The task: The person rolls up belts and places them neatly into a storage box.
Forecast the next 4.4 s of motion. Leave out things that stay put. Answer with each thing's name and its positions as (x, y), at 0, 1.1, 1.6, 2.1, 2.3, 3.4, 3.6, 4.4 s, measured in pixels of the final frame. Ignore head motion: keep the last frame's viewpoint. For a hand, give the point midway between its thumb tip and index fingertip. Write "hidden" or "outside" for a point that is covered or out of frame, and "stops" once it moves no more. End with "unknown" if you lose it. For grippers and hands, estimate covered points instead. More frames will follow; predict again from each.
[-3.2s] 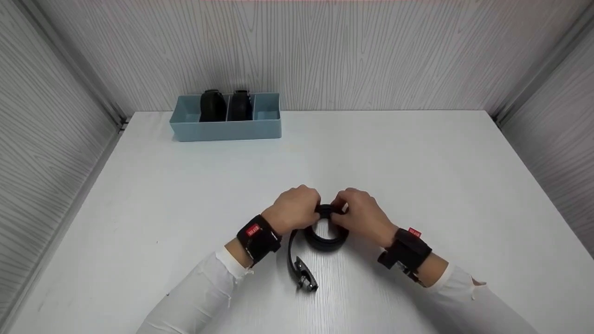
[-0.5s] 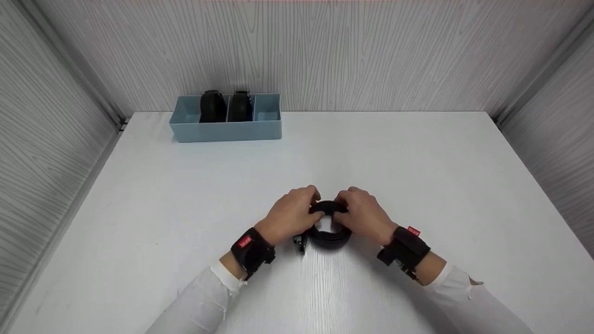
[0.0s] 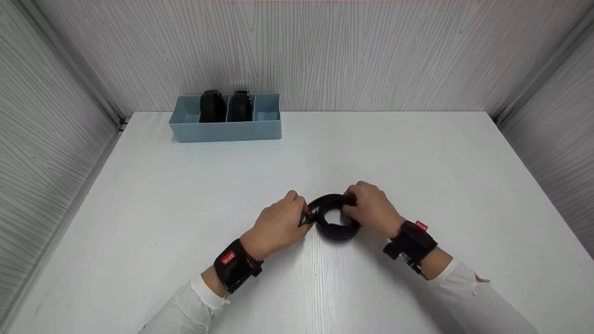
black leather belt: (336, 217) (334, 219) (329, 205) (328, 209) (329, 208) (325, 196) (323, 192) (270, 91)
left hand: (303, 216) (320, 205) (315, 187) (324, 180) (327, 178) (326, 176) (323, 173) (266, 71)
right hand: (339, 202) (339, 200) (342, 180) (327, 192) (328, 193) (326, 178) (326, 175) (369, 178)

